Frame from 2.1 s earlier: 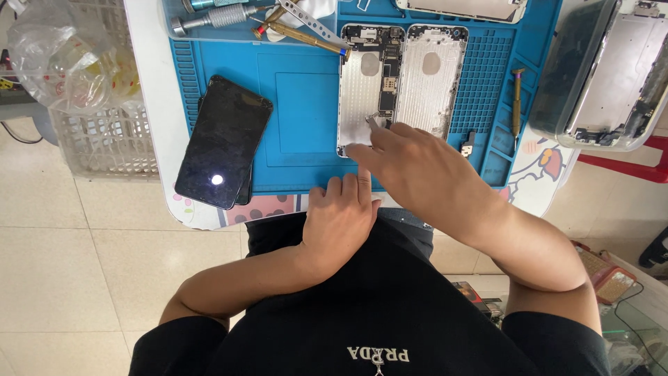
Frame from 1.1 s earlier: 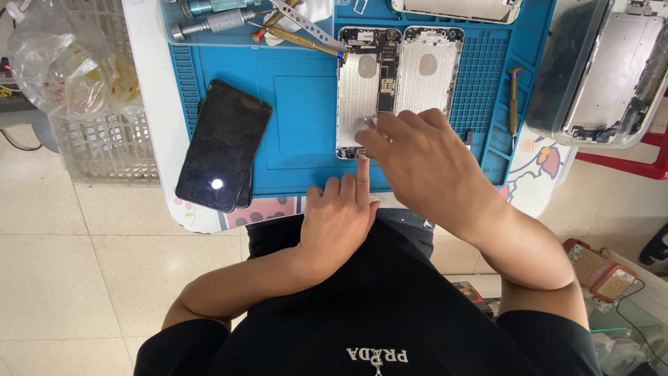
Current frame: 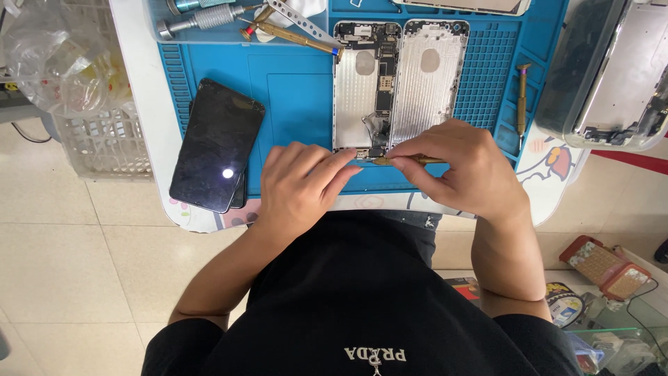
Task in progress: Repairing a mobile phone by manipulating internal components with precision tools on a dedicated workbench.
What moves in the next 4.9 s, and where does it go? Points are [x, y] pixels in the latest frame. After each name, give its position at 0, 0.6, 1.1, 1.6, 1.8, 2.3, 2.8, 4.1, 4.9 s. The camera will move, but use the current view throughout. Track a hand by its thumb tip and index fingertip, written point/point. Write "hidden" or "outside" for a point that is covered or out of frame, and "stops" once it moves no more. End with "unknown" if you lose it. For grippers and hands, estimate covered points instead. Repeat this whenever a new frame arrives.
gold precision screwdriver: [411, 161] [402, 160] [443, 146] [422, 162] [407, 158] [407, 158] [396, 164] [380, 167] hidden
left hand: [358, 172]/[351, 151] [310, 129]/[306, 122] [304, 132]/[293, 112] [358, 175]/[361, 149] [356, 170]/[359, 149] [359, 166]/[360, 146] [360, 162]/[354, 150] [358, 163]/[351, 153] [356, 164]/[351, 156]
right hand: [396, 162]/[397, 155] [390, 163]/[389, 154] [437, 145]/[441, 132] [421, 164]/[421, 154] [402, 158]/[405, 149] [399, 160]/[402, 151] [383, 165]/[390, 157] [364, 175]/[374, 165] [370, 172]/[374, 159]

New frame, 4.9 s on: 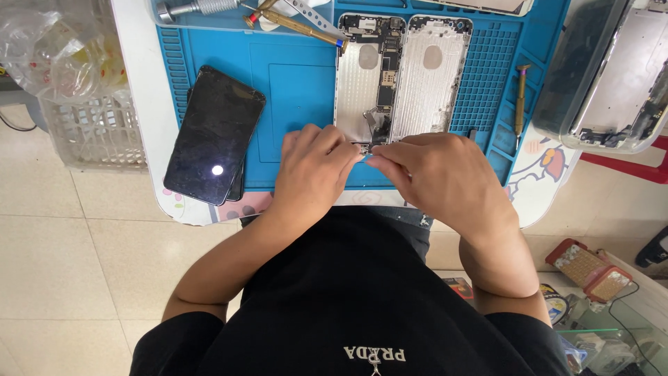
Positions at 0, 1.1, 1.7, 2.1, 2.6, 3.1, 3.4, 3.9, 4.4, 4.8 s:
gold precision screwdriver: hidden [433, 153] [435, 152] [433, 151] [435, 148] [436, 148] [435, 149] [416, 162] stops
left hand: [359, 159]/[355, 151] [367, 156]/[362, 146] [369, 156]/[364, 142] [369, 141]/[360, 140] [371, 144]/[361, 140] [368, 149]/[361, 143] [365, 139]/[360, 135] [358, 133]/[362, 126] [353, 133]/[361, 122] [358, 145]/[362, 126]
right hand: [375, 167]/[379, 154] [415, 150]/[417, 137] [417, 150]/[421, 136] [416, 150]/[421, 136] [419, 147]/[424, 135] [420, 146]/[426, 134] [421, 147]/[426, 137] [400, 157]/[405, 151] [404, 156]/[407, 152] [409, 157]/[412, 153]

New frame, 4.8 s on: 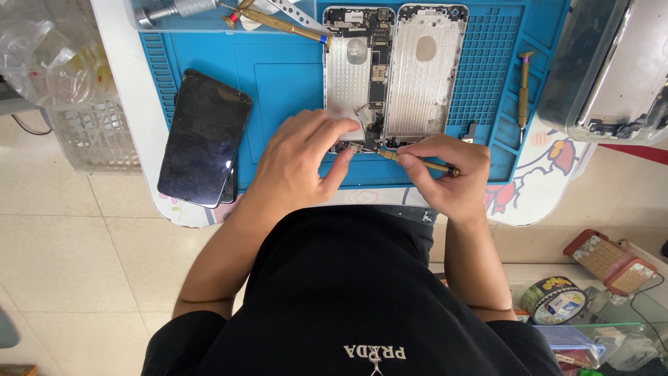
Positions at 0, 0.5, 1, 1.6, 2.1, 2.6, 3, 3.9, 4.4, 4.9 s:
gold precision screwdriver: [415, 162] [388, 164] [384, 154] [397, 151] [413, 134] [418, 124] [416, 126] [408, 135] [406, 136] [403, 138]
small silver metal bracket: [353, 144] [353, 144] [353, 144] [353, 144] [353, 144] [354, 144] [355, 143] [293, 103] [286, 84] [291, 93]
left hand: [349, 146]/[352, 126] [333, 170]/[326, 154] [288, 129]/[271, 126] [290, 120]/[278, 107] [309, 136]/[303, 121] [340, 148]/[341, 146] [341, 145]/[338, 144] [285, 110]/[273, 108] [274, 95]/[263, 98] [275, 82]/[267, 89]
right hand: [404, 156]/[407, 152] [376, 160]/[377, 159] [369, 148]/[369, 145] [387, 143]/[387, 140] [402, 133]/[409, 121] [409, 125]/[418, 117] [407, 126]/[415, 118] [401, 134]/[407, 125] [398, 135]/[405, 127] [393, 138]/[400, 130]

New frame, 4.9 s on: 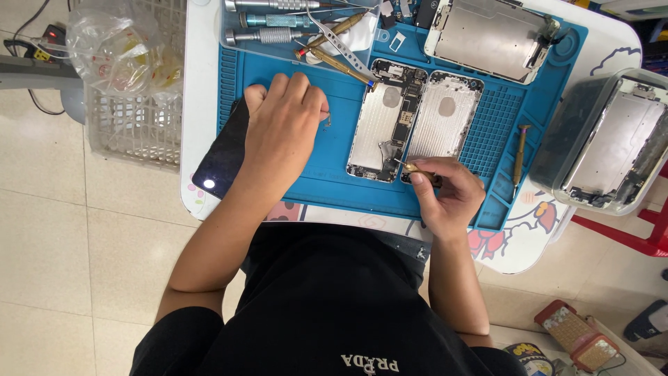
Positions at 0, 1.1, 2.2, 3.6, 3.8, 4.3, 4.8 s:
gold precision screwdriver: [422, 173] [393, 166] [393, 163] [337, 118] [333, 116] [333, 115] [362, 110]
left hand: [324, 110]/[317, 114] [351, 151]/[347, 145] [357, 183]/[351, 175] [317, 167]/[316, 155] [320, 167]/[319, 155] [322, 167]/[325, 158] [330, 170]/[337, 162]
right hand: [413, 172]/[421, 167] [376, 170]/[377, 148] [370, 164]/[375, 158] [332, 131]/[341, 122] [328, 131]/[337, 121] [325, 133]/[335, 121] [360, 122]/[351, 101]

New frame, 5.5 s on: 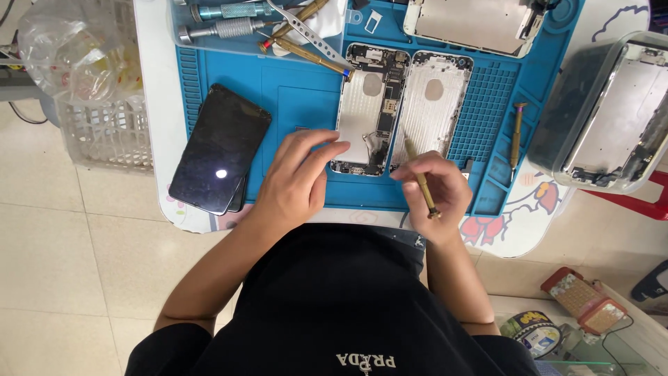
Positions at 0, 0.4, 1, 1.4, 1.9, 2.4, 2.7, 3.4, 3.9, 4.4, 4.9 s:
gold precision screwdriver: [420, 179] [406, 184] [412, 179] [414, 180] [406, 184] [390, 198] [389, 207] hidden hidden hidden [415, 171]
left hand: [319, 165]/[343, 144] [333, 182]/[338, 161] [334, 179]/[341, 159] stops
right hand: [403, 183]/[412, 166] [391, 180]/[388, 177] [400, 178]/[394, 174] [402, 172]/[395, 175] [390, 175]/[390, 176] [368, 194]/[368, 183] [366, 199]/[376, 190] [361, 206]/[381, 201] [373, 187]/[391, 182] [374, 182]/[384, 180] [399, 168]/[402, 162]

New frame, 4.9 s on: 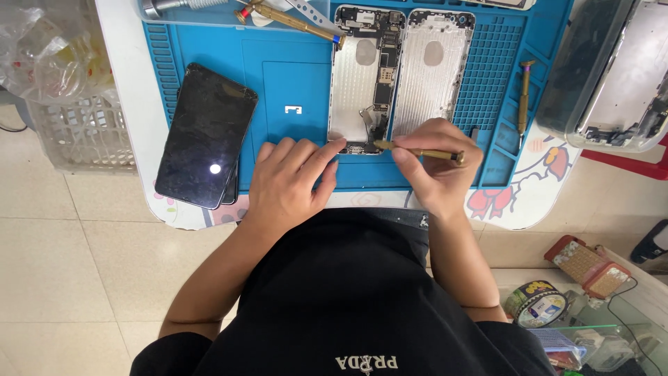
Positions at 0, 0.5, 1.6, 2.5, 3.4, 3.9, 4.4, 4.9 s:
gold precision screwdriver: [419, 150] [407, 154] [394, 194] hidden hidden hidden [415, 166] [409, 174]
left hand: [333, 164]/[342, 141] [333, 166]/[342, 142] [333, 165]/[341, 140] [332, 168]/[340, 142] [335, 169]/[340, 142] [334, 169]/[340, 143] [337, 171]/[341, 144] [352, 182]/[349, 166]
right hand: [400, 149]/[404, 142] [392, 146]/[391, 147] [370, 188]/[366, 171] [373, 173]/[368, 154] [366, 167]/[371, 138] [366, 181]/[362, 141] [397, 167]/[400, 160] [396, 174]/[397, 166]

